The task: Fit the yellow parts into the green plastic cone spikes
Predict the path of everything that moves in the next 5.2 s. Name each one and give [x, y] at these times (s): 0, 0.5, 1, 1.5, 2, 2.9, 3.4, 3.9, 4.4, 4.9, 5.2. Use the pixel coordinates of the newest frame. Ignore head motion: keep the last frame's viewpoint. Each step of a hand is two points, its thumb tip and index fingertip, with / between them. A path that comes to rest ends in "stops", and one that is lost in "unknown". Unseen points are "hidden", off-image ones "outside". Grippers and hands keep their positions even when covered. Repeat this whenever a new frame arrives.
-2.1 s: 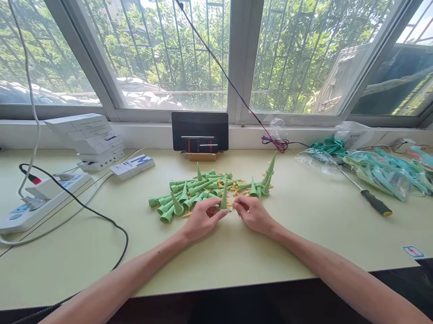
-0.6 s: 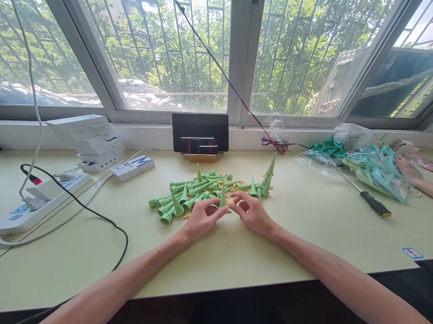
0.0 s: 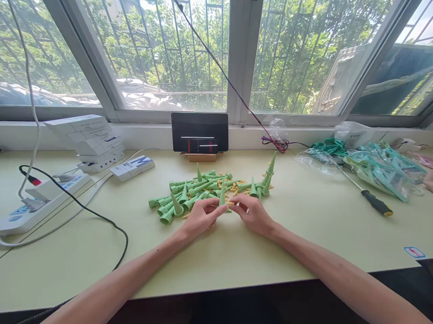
left hand: [227, 207]/[218, 217] [229, 209]/[228, 215] [229, 212]/[228, 214] [230, 210]/[229, 213] [228, 210]/[225, 214] [228, 212]/[226, 211] [229, 212]/[226, 209] [229, 209]/[228, 206] stops
right hand: [230, 206]/[229, 206] [231, 206]/[233, 214] [233, 204]/[237, 218] [233, 202]/[237, 215] [234, 205]/[234, 210] [235, 203]/[238, 214] [234, 202]/[236, 213] [233, 203]/[232, 207] stops

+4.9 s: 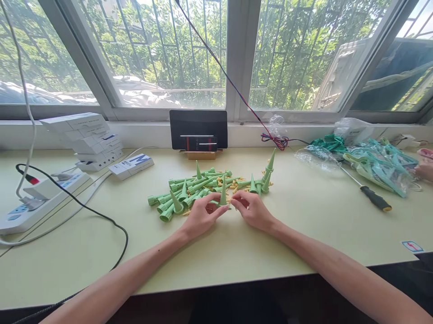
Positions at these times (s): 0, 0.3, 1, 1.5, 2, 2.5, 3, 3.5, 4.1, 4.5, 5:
right hand: [231, 201]/[232, 206] [231, 201]/[232, 206] [232, 202]/[234, 207] [232, 202]/[235, 209] [233, 199]/[239, 214] [232, 198]/[235, 207] [232, 201]/[233, 205] [233, 201]/[234, 207] [232, 200]/[235, 210] [233, 199]/[237, 211] [233, 197]/[239, 212]

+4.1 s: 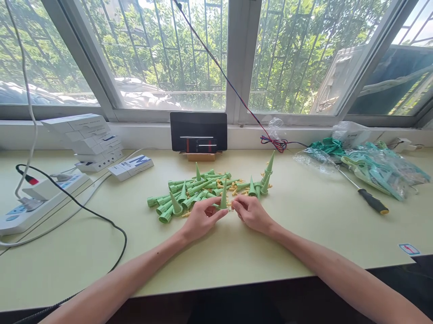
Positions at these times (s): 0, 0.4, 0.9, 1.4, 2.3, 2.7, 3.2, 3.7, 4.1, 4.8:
left hand: [228, 210]/[227, 204] [229, 211]/[227, 205] [229, 211]/[228, 206] [228, 209]/[229, 205] [226, 206]/[223, 213] [227, 208]/[221, 215] [228, 209]/[228, 213] [228, 211]/[228, 208] [228, 211]/[230, 206] [226, 205]/[223, 207]
right hand: [232, 202]/[235, 212] [233, 200]/[237, 212] [233, 199]/[239, 214] [232, 199]/[233, 208] [230, 206]/[227, 203] [230, 206]/[230, 210] [230, 205]/[235, 216] [229, 202]/[234, 216] [229, 202]/[235, 216] [229, 203]/[230, 205]

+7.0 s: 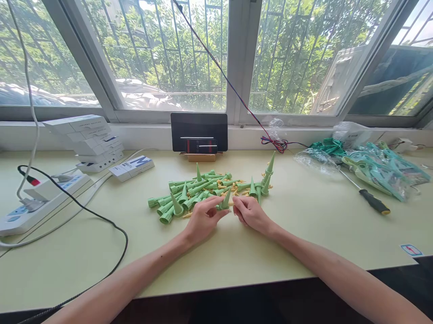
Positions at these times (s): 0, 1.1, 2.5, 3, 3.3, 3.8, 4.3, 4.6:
left hand: [229, 211]/[229, 203] [228, 209]/[228, 203] [227, 206]/[225, 212] [228, 209]/[232, 207] stops

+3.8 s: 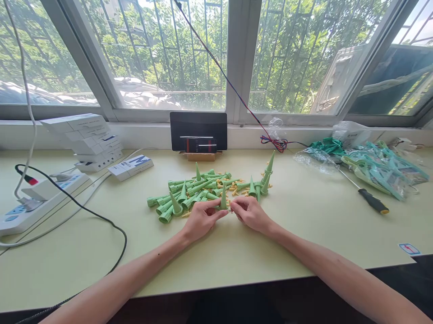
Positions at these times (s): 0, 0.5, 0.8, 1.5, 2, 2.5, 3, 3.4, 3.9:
green plastic cone spike: [223, 200] [224, 200] [223, 198] [224, 213] [227, 225] stops
small yellow plastic part: [229, 207] [229, 206] [229, 205] [231, 218] [234, 228] stops
left hand: [228, 211]/[230, 204] [228, 211]/[230, 204] [228, 209]/[230, 204] [229, 214]/[227, 206] [229, 215]/[228, 203] [226, 208]/[222, 219] [226, 209]/[223, 219] [226, 208]/[220, 221] [223, 203]/[221, 200]
right hand: [230, 203]/[235, 215] [230, 203]/[235, 215] [230, 204]/[235, 214] [238, 193]/[242, 207] [238, 193]/[241, 206] [243, 191]/[240, 189] [233, 200]/[221, 197] [233, 201]/[220, 197] [236, 196]/[225, 194]

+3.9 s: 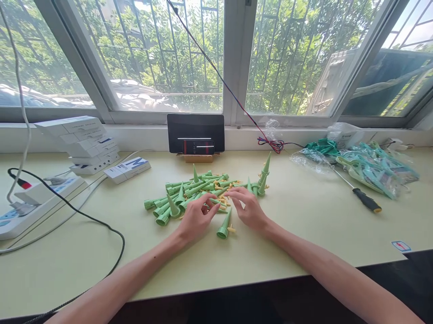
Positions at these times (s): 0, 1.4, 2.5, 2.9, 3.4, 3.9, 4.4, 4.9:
small yellow plastic part: [223, 197] [220, 204] [222, 206] [224, 205] [222, 208] [226, 203] [227, 199] [228, 197]
left hand: [220, 205]/[218, 202] [221, 207]/[220, 203] [221, 209]/[223, 209] [221, 207]/[224, 208] [222, 208]/[222, 212] [225, 211]/[220, 220] [228, 226]/[216, 230] [227, 226]/[217, 233]
right hand: [233, 198]/[222, 195] [227, 208]/[215, 205] [223, 208]/[221, 213] [224, 207]/[227, 216] [223, 210]/[224, 215] [228, 202]/[229, 207] [229, 200]/[227, 202] [230, 198]/[229, 202]

